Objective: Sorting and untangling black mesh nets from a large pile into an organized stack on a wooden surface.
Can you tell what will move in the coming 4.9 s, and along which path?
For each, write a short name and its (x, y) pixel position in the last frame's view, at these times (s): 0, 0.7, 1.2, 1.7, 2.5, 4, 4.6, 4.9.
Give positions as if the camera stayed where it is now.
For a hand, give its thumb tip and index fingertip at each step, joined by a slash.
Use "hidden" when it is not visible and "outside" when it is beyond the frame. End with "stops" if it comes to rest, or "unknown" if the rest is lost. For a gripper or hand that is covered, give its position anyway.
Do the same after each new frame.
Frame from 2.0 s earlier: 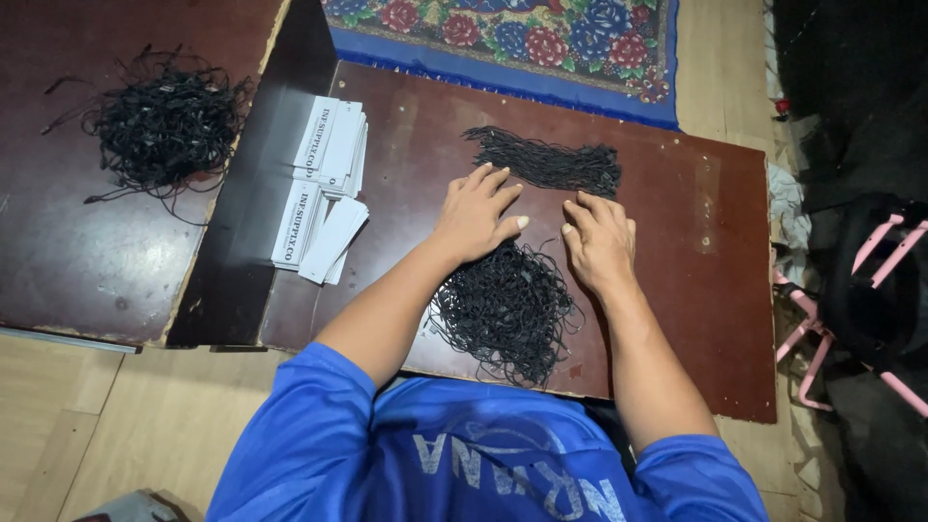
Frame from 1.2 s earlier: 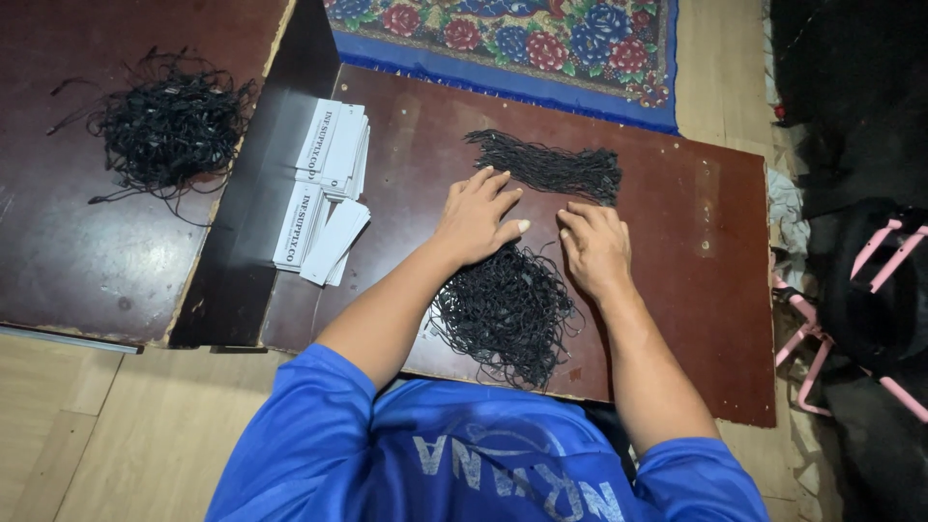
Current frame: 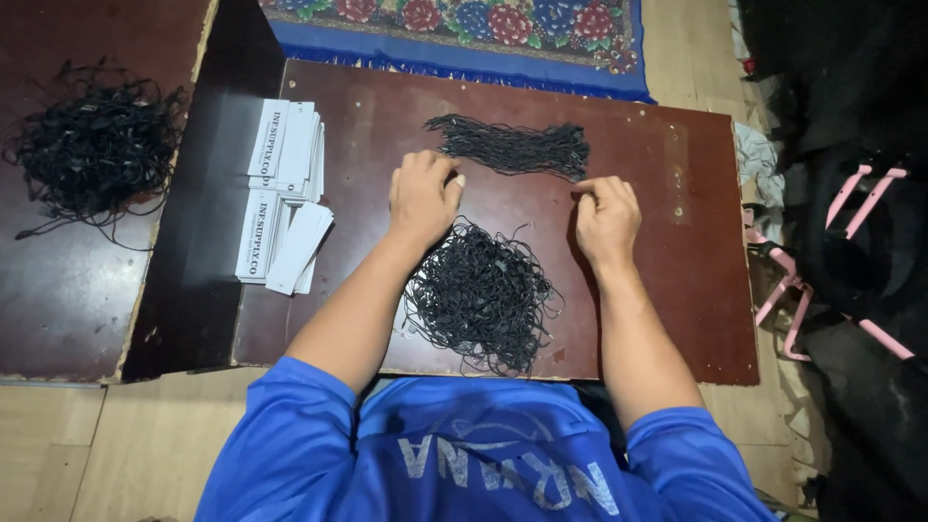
left hand: (461, 181)/(457, 170) (488, 203)/(483, 181) (474, 191)/(478, 175) (500, 273)/(499, 247) (501, 232)/(504, 219) (506, 237)/(506, 233) (504, 232)/(502, 230) (514, 240)/(510, 238)
right hand: (589, 195)/(577, 190) (504, 213)/(501, 188) (531, 209)/(527, 196) (521, 214)/(518, 215) (502, 238)/(508, 226) (516, 227)/(510, 225) (518, 226)/(515, 223) (520, 221)/(519, 216)

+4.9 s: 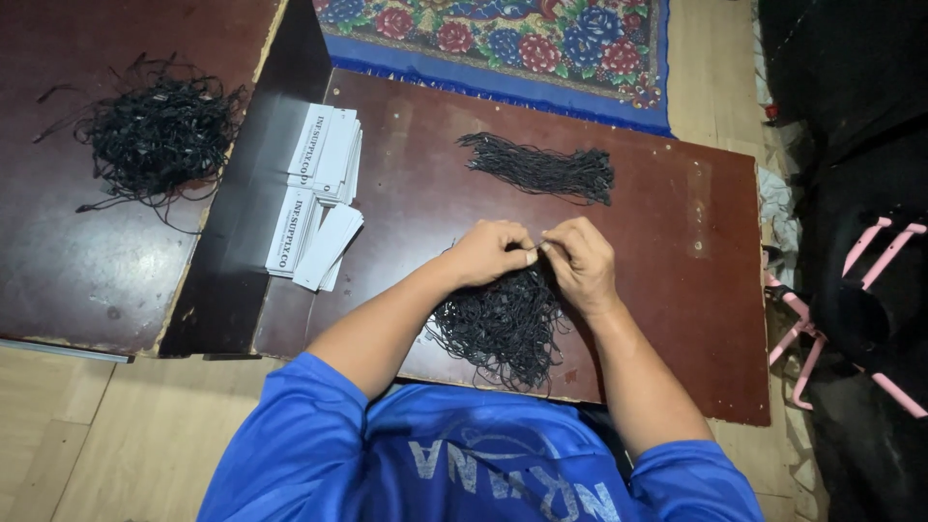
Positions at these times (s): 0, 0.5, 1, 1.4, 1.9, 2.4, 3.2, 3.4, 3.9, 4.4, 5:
thin black string: (538, 246) (533, 242) (534, 237) (533, 235) (539, 232) (542, 235) (549, 247) (552, 240) (540, 202) (545, 215) (527, 203)
left hand: (535, 258)/(531, 256) (529, 249)/(526, 249) (528, 249)/(543, 232) (524, 225)/(524, 227) (519, 235)/(535, 205) (523, 243)/(525, 250) (542, 278)/(543, 264) (535, 257)/(537, 255) (494, 206)/(507, 204) (496, 236)/(512, 224) (452, 172)/(452, 158)
right hand: (544, 239)/(543, 235) (543, 239)/(543, 234) (549, 234)/(552, 233) (551, 233)/(552, 232) (571, 223)/(568, 220) (573, 222)/(571, 217) (564, 230)/(561, 225) (578, 220)/(575, 216) (588, 216)/(589, 212) (597, 215)/(598, 212) (589, 220)/(587, 211)

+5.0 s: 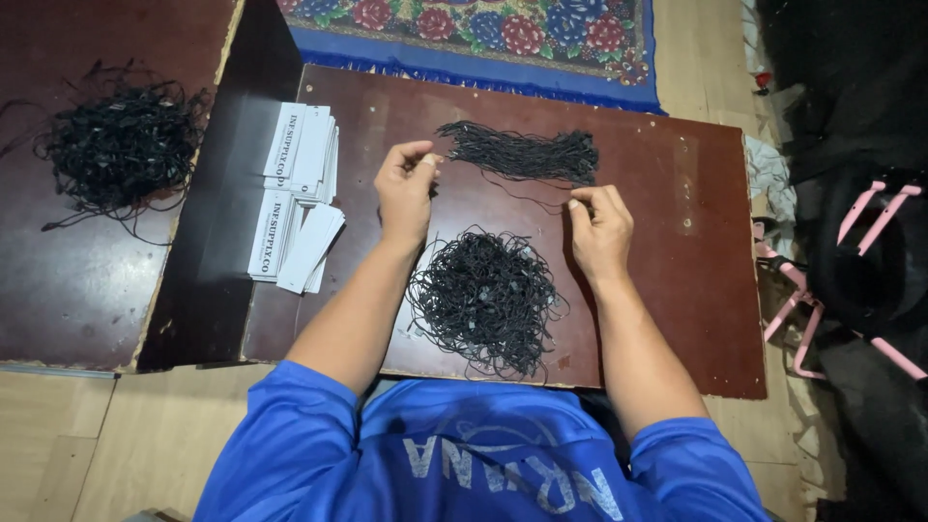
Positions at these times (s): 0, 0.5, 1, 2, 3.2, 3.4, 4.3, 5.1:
thin black string: hidden hidden hidden hidden hidden (519, 240) (526, 232) (527, 223)
left hand: (431, 162)/(431, 148) (489, 218)/(490, 180) (477, 212)/(462, 182) (495, 226)/(497, 198) (486, 201)/(499, 185) (487, 204)/(499, 193) (521, 243)/(519, 228) (513, 228)/(516, 231)
right hand: (575, 203)/(572, 194) (569, 208)/(566, 198) (580, 208)/(580, 200) (561, 215)/(556, 207) (536, 224)/(530, 216) (526, 247)/(528, 240) (533, 225)/(529, 219) (549, 216)/(537, 208)

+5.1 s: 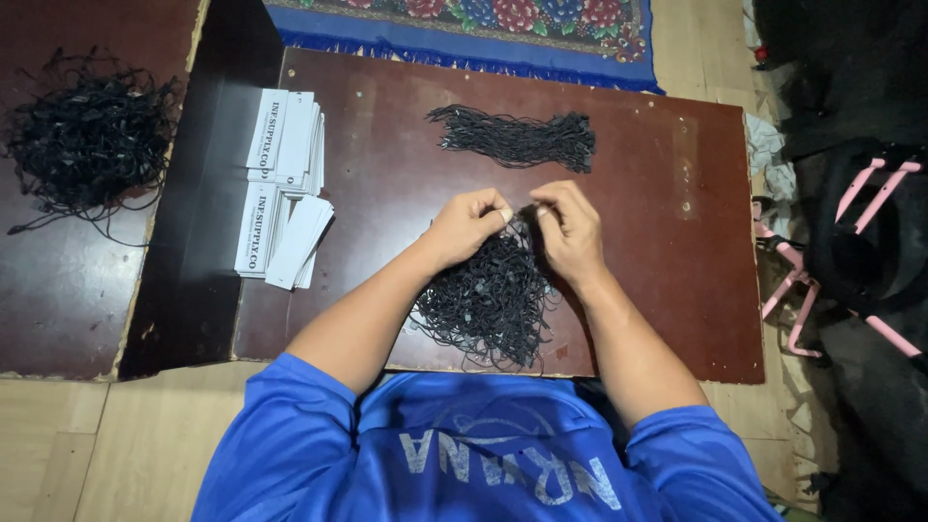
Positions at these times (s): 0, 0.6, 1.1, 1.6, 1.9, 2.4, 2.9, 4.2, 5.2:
thin black string: (522, 212) (513, 221) (524, 220) (536, 215) (524, 200) (501, 198) (511, 172) (511, 179) (516, 167)
left hand: (507, 217)/(511, 220) (512, 215)/(512, 223) (514, 209)/(508, 168) (522, 235)/(526, 235) (503, 214)/(509, 216) (470, 171)/(478, 171) (450, 160)/(454, 164) (443, 187)/(446, 193) (487, 211)/(483, 178)
right hand: (544, 204)/(532, 196) (516, 221)/(519, 219) (529, 220)/(534, 224) (557, 201)/(555, 196) (550, 201)/(546, 191) (525, 219)/(524, 222) (579, 183)/(578, 181) (581, 199)/(572, 196) (549, 205)/(547, 186)

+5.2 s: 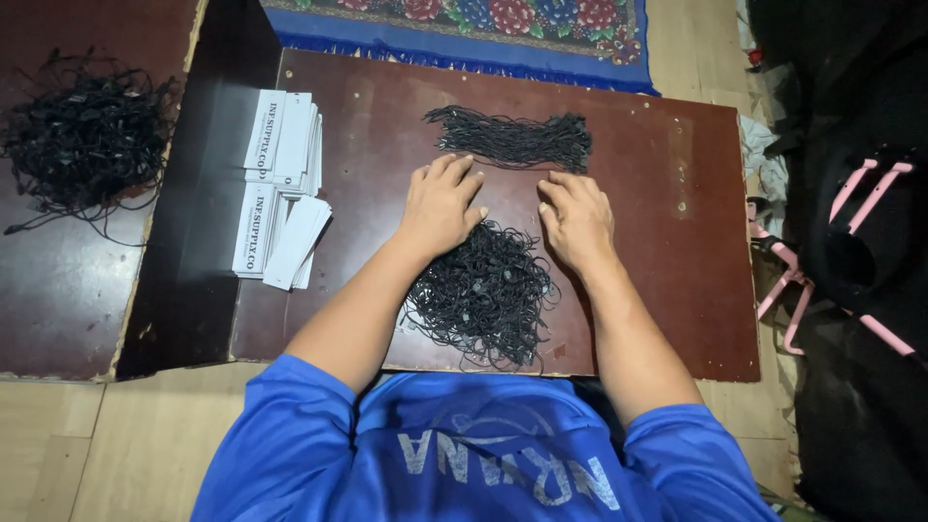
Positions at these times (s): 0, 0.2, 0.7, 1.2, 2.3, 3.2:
left hand: (483, 212)/(479, 180) (485, 212)/(480, 179) (492, 213)/(492, 182) (503, 215)/(505, 194) (460, 201)/(467, 197) (508, 229)/(516, 194)
right hand: (544, 206)/(542, 187) (539, 208)/(539, 187) (508, 210)/(505, 181) (534, 201)/(533, 189) (515, 219)/(508, 212) (519, 214)/(517, 214)

